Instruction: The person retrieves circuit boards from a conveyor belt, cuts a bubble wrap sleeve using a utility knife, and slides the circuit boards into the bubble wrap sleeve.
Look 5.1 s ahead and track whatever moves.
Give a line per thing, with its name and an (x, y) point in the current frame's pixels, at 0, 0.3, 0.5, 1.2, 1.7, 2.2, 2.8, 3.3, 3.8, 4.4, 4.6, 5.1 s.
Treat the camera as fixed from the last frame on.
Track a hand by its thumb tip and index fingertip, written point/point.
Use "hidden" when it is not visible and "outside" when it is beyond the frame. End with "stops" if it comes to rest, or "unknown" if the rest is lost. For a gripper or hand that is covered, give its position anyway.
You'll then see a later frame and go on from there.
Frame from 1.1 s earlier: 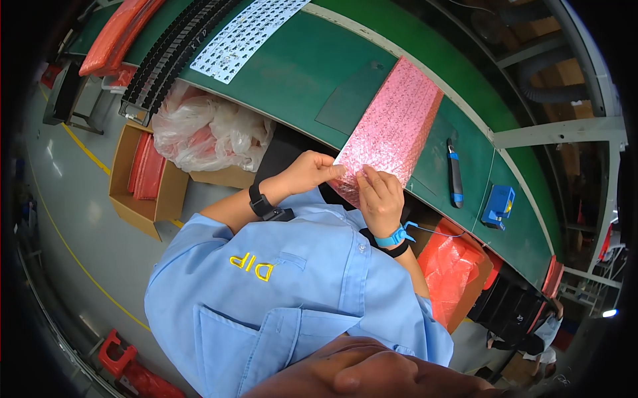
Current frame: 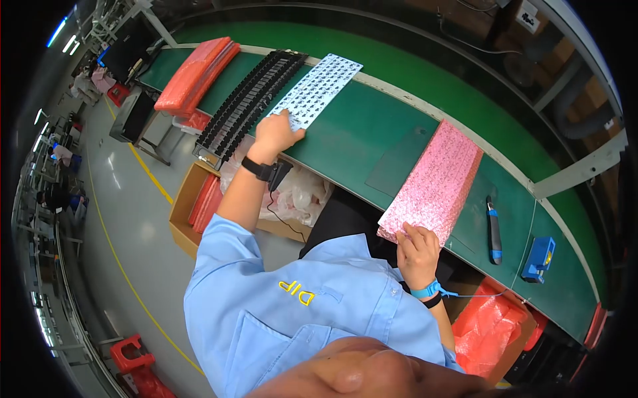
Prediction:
white circuit board: (315, 93) (309, 93) (308, 91) (442, 178) (438, 186) (431, 187) (425, 185) (423, 184) (431, 190) (447, 181) (491, 165) (520, 137)
pink bubble wrap sleeve: (435, 185) (436, 185) (436, 186) (464, 201) (461, 200) (461, 200) (460, 193) (457, 194) (455, 221) (468, 217) (428, 227) (461, 189)
left hand: (301, 128)/(286, 112) (297, 132)/(291, 116) (292, 126)/(292, 112) (401, 186)/(414, 175) (399, 201)/(411, 190) (392, 204)/(396, 203) (383, 237)/(391, 224) (386, 228)/(387, 233) (385, 228)/(383, 235) (382, 232)/(383, 235) (388, 240)/(393, 238) (402, 247)/(408, 245)
right hand: (404, 241)/(402, 233) (403, 241)/(400, 234) (405, 242)/(402, 235) (405, 244)/(405, 238) (403, 266)/(407, 252) (406, 243)/(412, 220) (402, 247)/(411, 220) (401, 244)/(409, 217) (457, 134)/(461, 126) (489, 125)/(491, 111) (545, 111)/(545, 86) (551, 150)/(558, 140)

